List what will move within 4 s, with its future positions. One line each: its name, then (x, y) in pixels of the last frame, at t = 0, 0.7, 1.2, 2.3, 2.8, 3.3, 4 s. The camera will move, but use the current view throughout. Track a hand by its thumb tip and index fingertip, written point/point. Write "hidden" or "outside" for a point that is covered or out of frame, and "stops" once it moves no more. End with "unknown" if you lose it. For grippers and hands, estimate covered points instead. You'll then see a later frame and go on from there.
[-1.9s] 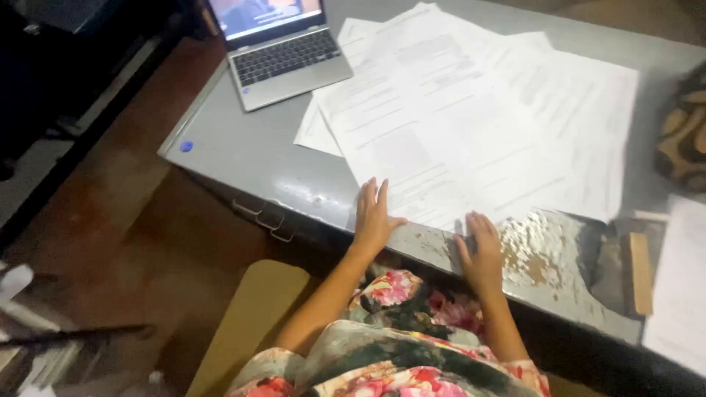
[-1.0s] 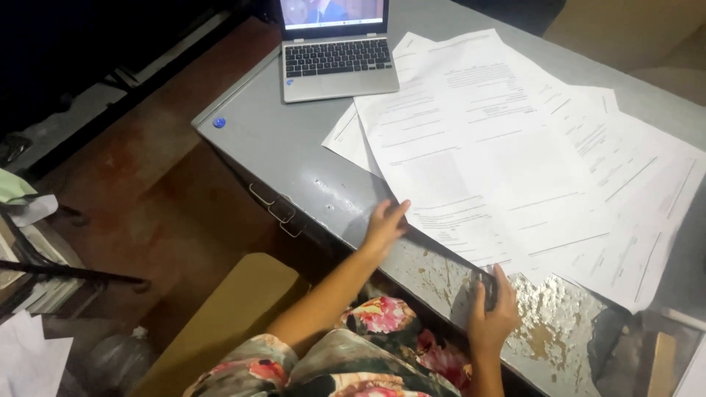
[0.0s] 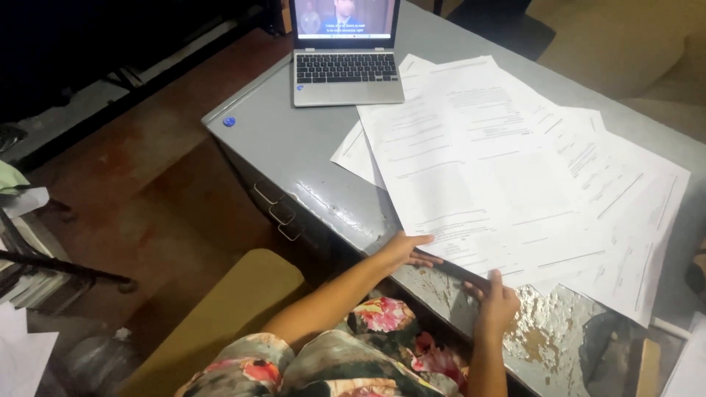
large printed paper sheet: (474, 174) (481, 186) (484, 187) (525, 247) (491, 240) (496, 248) (500, 271)
left hand: (436, 239)/(437, 238) (405, 214)/(410, 216) (382, 195)/(396, 190) (395, 196)/(398, 195) (341, 239)/(340, 237) (317, 220)/(311, 213) (319, 248)/(321, 250)
right hand: (494, 272)/(477, 276) (524, 289)/(511, 307) (528, 291)/(518, 311) (606, 386)/(620, 394) (567, 363)/(573, 369) (566, 367)/(582, 363) outside/(618, 362)

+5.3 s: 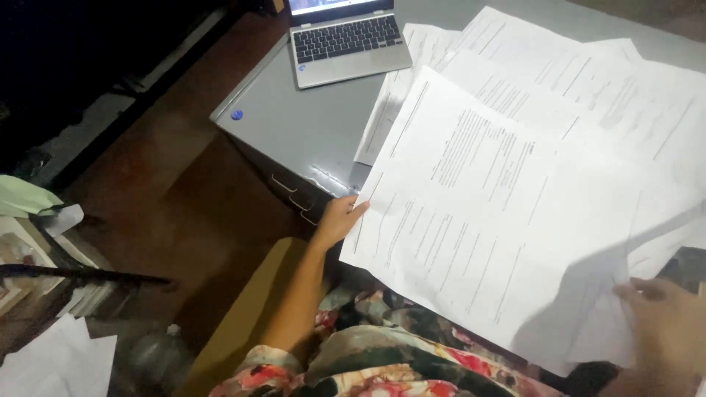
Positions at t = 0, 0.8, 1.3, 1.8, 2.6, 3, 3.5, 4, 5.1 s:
large printed paper sheet: (502, 221) (506, 191) (518, 209) (516, 196) (521, 190) (519, 191) (518, 192) (516, 195) (523, 205)
left hand: (366, 204)/(355, 215) (473, 257)/(472, 254) (453, 247)/(449, 250) (462, 252)/(459, 262) (467, 245)/(467, 255) (465, 240)/(460, 244) (459, 243)/(453, 248) (454, 245)/(450, 249) (464, 245)/(459, 247)
right hand: (620, 287)/(638, 285) (517, 274)/(502, 248) (518, 289)/(505, 282) (525, 269)/(511, 253) (521, 262)/(517, 262) (522, 264)/(520, 266) (521, 272)/(525, 272) (529, 278)/(531, 280) (495, 256)/(490, 245)

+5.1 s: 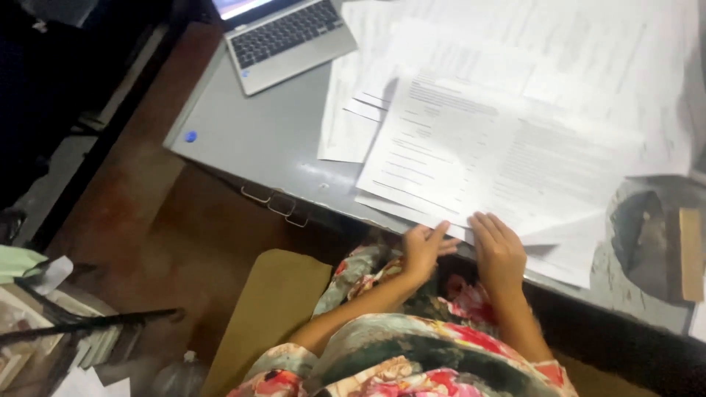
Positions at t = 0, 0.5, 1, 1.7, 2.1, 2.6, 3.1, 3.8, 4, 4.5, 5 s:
large printed paper sheet: (496, 171) (493, 173) (494, 171) (489, 169) (499, 165) (552, 39) (469, 139) (469, 158) (463, 160) (478, 178) (488, 176)
left hand: (448, 222)/(445, 224) (450, 222)/(447, 222) (449, 222)/(447, 224) (472, 248)/(488, 222) (499, 223)/(505, 219) (435, 78)/(417, 87) (440, 190)/(440, 192) (457, 224)/(458, 225) (451, 229)/(450, 231) (451, 235)/(449, 235) (459, 246)/(449, 233)
right hand: (477, 229)/(470, 219) (477, 230)/(471, 224) (473, 235)/(467, 228) (479, 242)/(475, 238) (528, 251)/(524, 251) (685, 316)/(670, 300) (522, 254)/(534, 237) (485, 243)/(490, 245) (485, 245)/(490, 251) (470, 243)/(472, 232) (464, 246)/(457, 234)

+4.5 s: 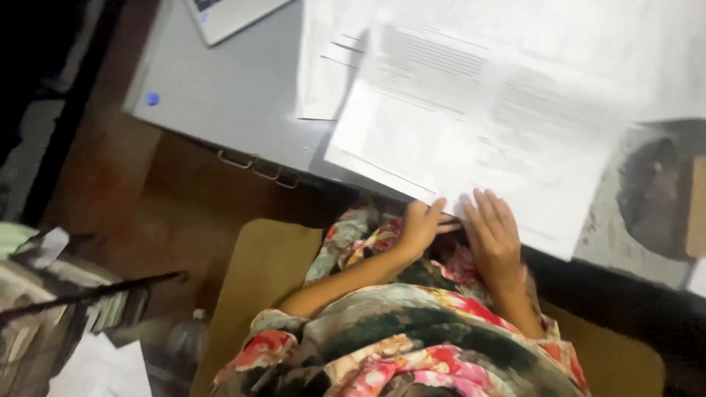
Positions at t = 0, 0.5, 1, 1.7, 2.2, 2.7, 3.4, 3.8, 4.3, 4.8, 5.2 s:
large printed paper sheet: (474, 138) (485, 136) (485, 129) (482, 106) stops
left hand: (445, 198)/(442, 198) (451, 213)/(442, 197) (446, 203)/(444, 200) (445, 216)/(446, 192) stops
right hand: (462, 214)/(464, 203) (456, 216)/(448, 203) (469, 200)/(456, 187) (467, 186)/(463, 183) (472, 190)/(466, 187) stops

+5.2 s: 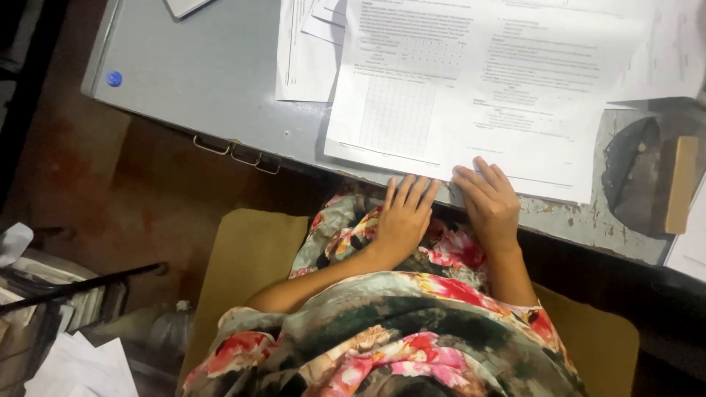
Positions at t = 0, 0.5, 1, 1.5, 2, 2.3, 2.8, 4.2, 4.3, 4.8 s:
left hand: (430, 209)/(438, 182) (434, 203)/(433, 215) (414, 177)/(423, 190) (346, 162)/(351, 176) (346, 165)/(347, 172) (346, 169)/(344, 174) (346, 166)/(336, 167) stops
right hand: (459, 182)/(452, 178) (440, 197)/(450, 185) (449, 191)/(448, 192) stops

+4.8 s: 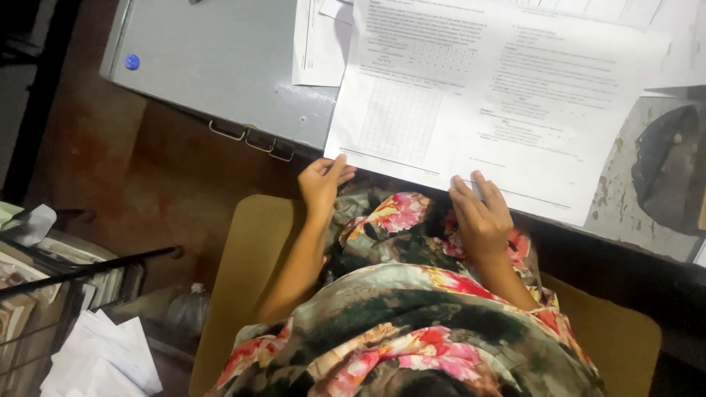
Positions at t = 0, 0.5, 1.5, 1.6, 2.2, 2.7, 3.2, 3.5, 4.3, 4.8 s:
large printed paper sheet: (485, 101) (486, 104) (527, 113) (526, 100) (503, 89) (497, 91) (489, 89) (498, 80) (490, 83) (493, 87)
left hand: (344, 156)/(342, 163) (343, 158)/(328, 156) (431, 125)/(427, 133) (428, 99)/(424, 95) (426, 16)/outside (404, 63)/(403, 62) (407, 62)/(399, 54) (409, 59)/(402, 50) (407, 65)/(394, 49) (405, 65)/(394, 49)
right hand: (451, 191)/(450, 192) (451, 194)/(450, 196) (427, 170)/(430, 165) (419, 164)/(423, 148) (410, 123)/(401, 101) (415, 125)/(403, 96) (422, 124)/(402, 88) (410, 122)/(403, 86) (499, 95)/(544, 76) (536, 117)/(579, 98)

